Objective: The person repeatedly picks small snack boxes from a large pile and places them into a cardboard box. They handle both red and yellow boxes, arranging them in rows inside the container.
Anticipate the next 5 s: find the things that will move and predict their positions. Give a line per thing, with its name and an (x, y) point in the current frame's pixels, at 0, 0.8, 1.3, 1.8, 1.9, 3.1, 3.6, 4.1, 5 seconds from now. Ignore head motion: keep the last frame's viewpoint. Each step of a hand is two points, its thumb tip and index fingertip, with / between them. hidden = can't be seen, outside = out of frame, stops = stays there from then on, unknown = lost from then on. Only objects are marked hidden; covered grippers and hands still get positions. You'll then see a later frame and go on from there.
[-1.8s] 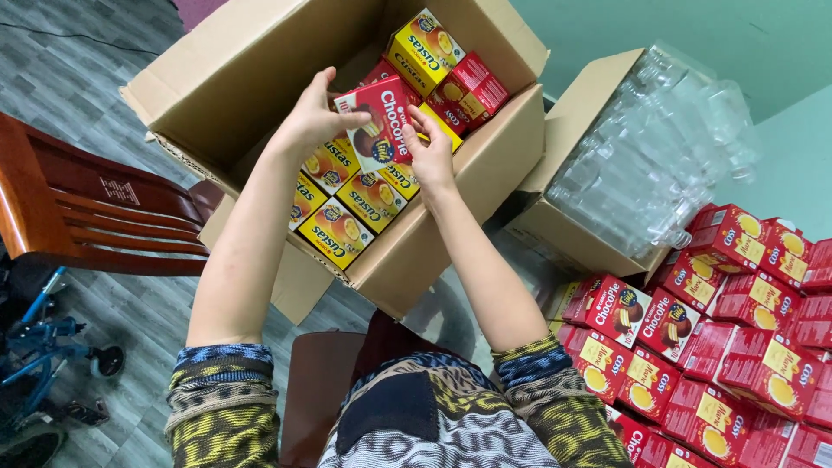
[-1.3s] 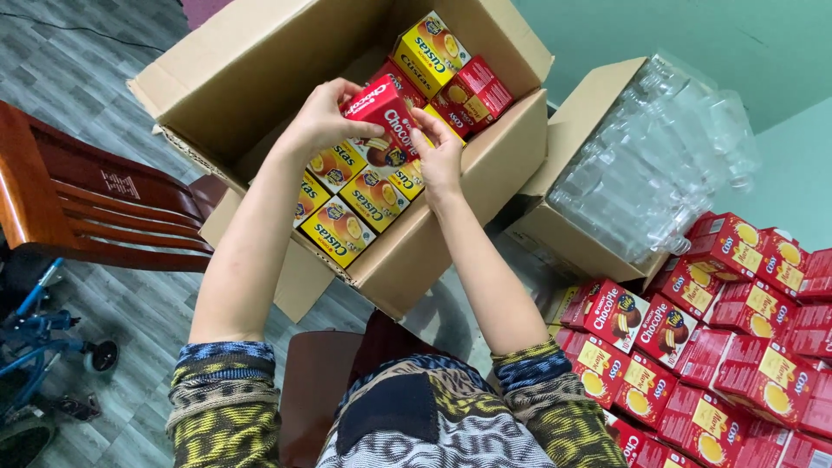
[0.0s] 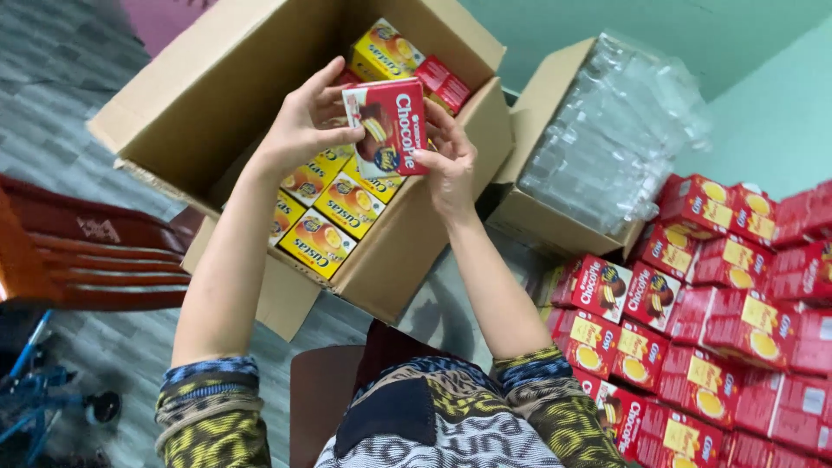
red ChocoPie box: (387, 127) (676, 340) (749, 396) (741, 386) stops
red Cosy Marie biscuit box: (443, 86) (443, 86) (443, 86) (443, 86) (443, 86) (426, 88) (418, 93) (398, 67) (387, 69)
left hand: (358, 130)/(340, 59) (655, 310)/(649, 292) (728, 416)/(719, 377) (623, 321)/(638, 308) (614, 301)/(627, 288) (388, 88)/(381, 70) (388, 90)/(381, 71) (393, 93)/(370, 68) (375, 57)/(367, 43)
right hand: (422, 144)/(430, 106) (690, 343)/(697, 345) (678, 409)/(721, 408) (667, 338)/(715, 329) (652, 314)/(695, 301) (424, 124)/(453, 74) (421, 128)/(443, 92) (407, 59)/(417, 53) (397, 95)/(408, 69)

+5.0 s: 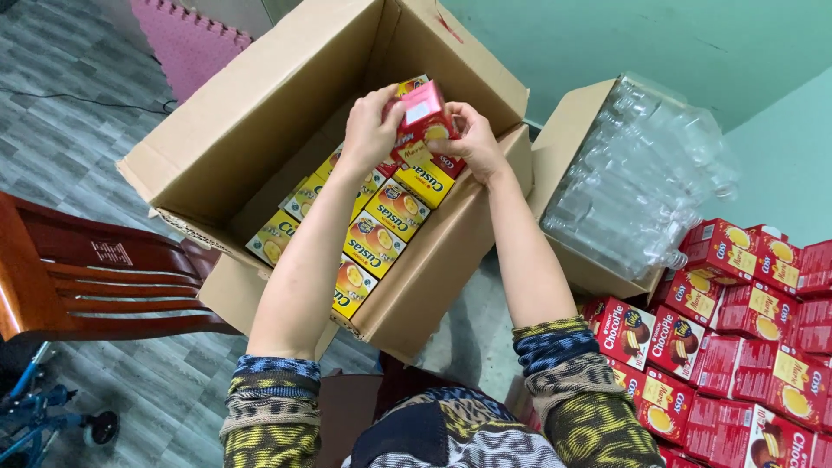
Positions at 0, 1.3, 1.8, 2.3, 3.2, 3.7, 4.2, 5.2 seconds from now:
red Cosy Marie biscuit box: (422, 121) (684, 301) outside outside outside stops
yellow Custas box: (411, 86) (411, 86) (411, 86) (411, 86) (411, 86) (413, 105) (412, 95) (417, 106)
left hand: (406, 103)/(396, 86) (674, 300)/(678, 260) outside outside (482, 213)/(508, 180) (401, 111)/(389, 72) (386, 104)/(366, 69) (390, 134)/(400, 43)
right hand: (427, 140)/(437, 113) (695, 333)/(711, 327) outside outside (536, 247)/(555, 223) (409, 131)/(439, 99) (407, 124)/(443, 81) (389, 124)/(431, 74)

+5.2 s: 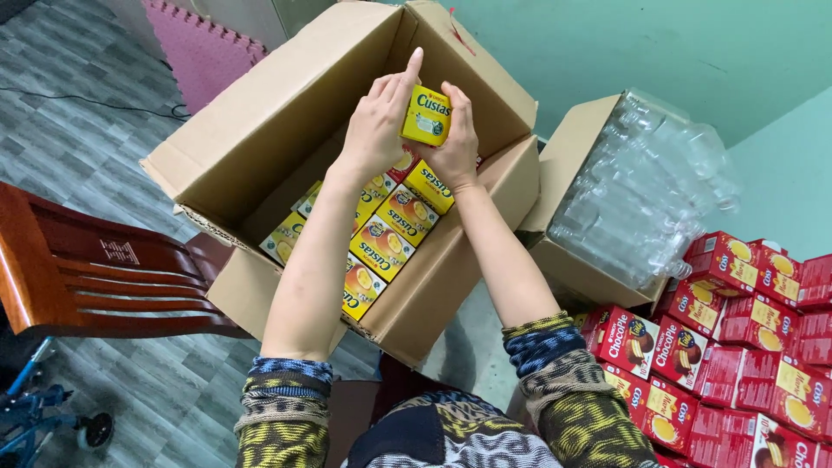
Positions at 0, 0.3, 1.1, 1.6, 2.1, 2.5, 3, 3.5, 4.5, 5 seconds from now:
yellow Custas box: (428, 116) (428, 98) (454, 113) (509, 174) (660, 261) (805, 336) (795, 326) (788, 322) stops
yellow Custas box: (430, 186) (430, 186) (430, 186) (430, 186) (430, 186) (430, 186) (430, 186) (430, 186) (430, 186) (414, 176)
left hand: (401, 142)/(416, 54) (419, 114)/(377, 53) (447, 157)/(446, 77) (490, 217)/(515, 170) (671, 296)/(656, 196) (783, 334)/(735, 265) (771, 334)/(757, 287) (735, 363)/(743, 357) (402, 198)/(388, 179) (402, 193)/(391, 172)
right hand: (401, 132)/(443, 85) (427, 120)/(461, 97) (497, 113)/(451, 94) (545, 163)/(508, 142) (680, 257)/(665, 251) (819, 380)/(806, 367) (761, 361)/(788, 361) (726, 355)/(777, 348) (407, 200)/(420, 158) (414, 204)/(433, 152)

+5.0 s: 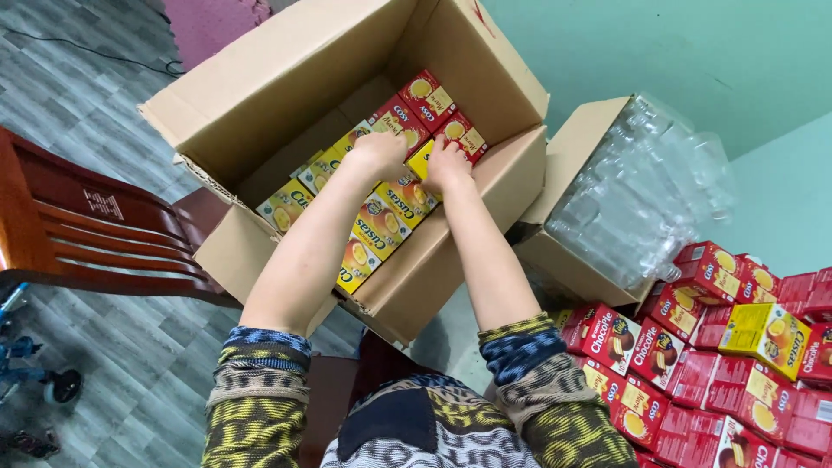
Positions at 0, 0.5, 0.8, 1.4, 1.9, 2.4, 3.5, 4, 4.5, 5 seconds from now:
yellow Custas box: (421, 159) (420, 134) (423, 129) (421, 125) (524, 131) (677, 318) (685, 309) (685, 317) stops
left hand: (408, 175)/(398, 152) (403, 161)/(395, 121) (411, 115)/(387, 85) (409, 105)/(386, 73) (504, 145)/(496, 76) (653, 329)/(662, 261) (660, 328)/(657, 303) (649, 297)/(668, 295) (432, 152)/(441, 138) (383, 158)/(374, 153)
right hand: (418, 188)/(441, 137) (414, 155)/(441, 125) (451, 121)/(439, 127) (443, 134)/(439, 116) (520, 171)/(552, 144) (667, 345)/(701, 349) (638, 321)/(681, 317) (655, 289)/(678, 273) (477, 181)/(483, 159) (384, 156)/(399, 154)

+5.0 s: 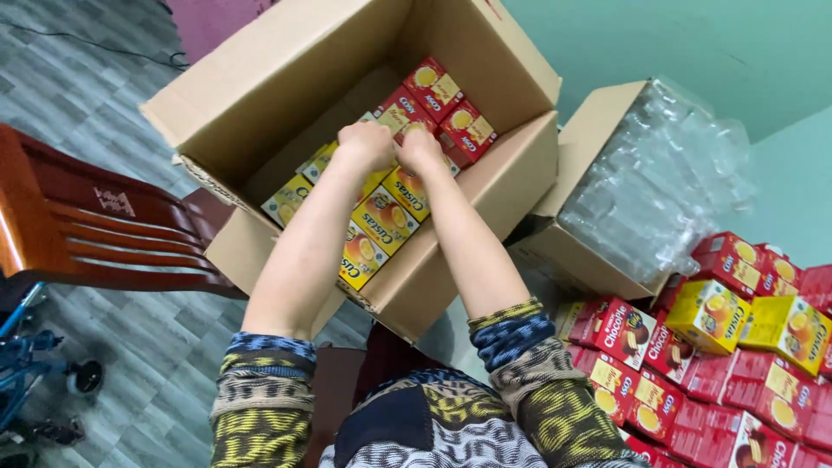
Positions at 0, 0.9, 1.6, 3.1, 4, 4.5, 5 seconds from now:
yellow Custas box: (408, 191) (411, 184) (411, 182) (502, 125) (671, 331) (670, 355) (673, 357)
left hand: (391, 152)/(382, 147) (382, 151)/(383, 147) (394, 157)/(388, 145) (478, 146)/(464, 63) (684, 315)/(687, 300) (654, 344)/(678, 335) (623, 305)/(649, 293)
right hand: (391, 149)/(407, 147) (387, 191)/(413, 162) (410, 181)/(419, 163) (517, 158)/(548, 115) (687, 361)/(676, 367) (645, 370)/(656, 373) (647, 313)/(658, 307)

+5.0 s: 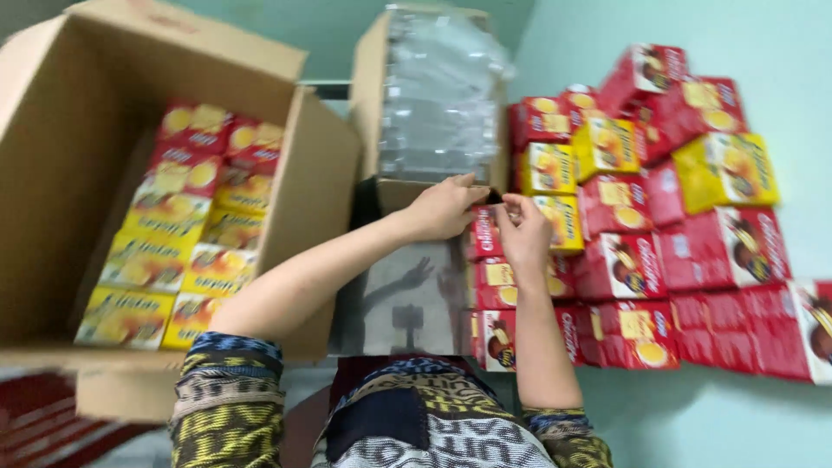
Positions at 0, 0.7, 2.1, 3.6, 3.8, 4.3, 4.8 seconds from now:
yellow Custas box: (146, 261) (146, 261) (180, 260) (133, 188) (146, 172) (276, 136) (485, 191)
left hand: (473, 215)/(488, 191) (201, 225)/(190, 214) (169, 234)/(169, 235) (122, 166)/(84, 161) (146, 174)/(87, 142) (260, 148)/(228, 96) (468, 174)/(477, 142)
right hand: (497, 209)/(503, 198) (204, 211)/(213, 202) (204, 258)/(227, 252) (182, 181)/(185, 161) (206, 192)/(197, 142) (311, 165)/(320, 117) (490, 203)/(481, 214)

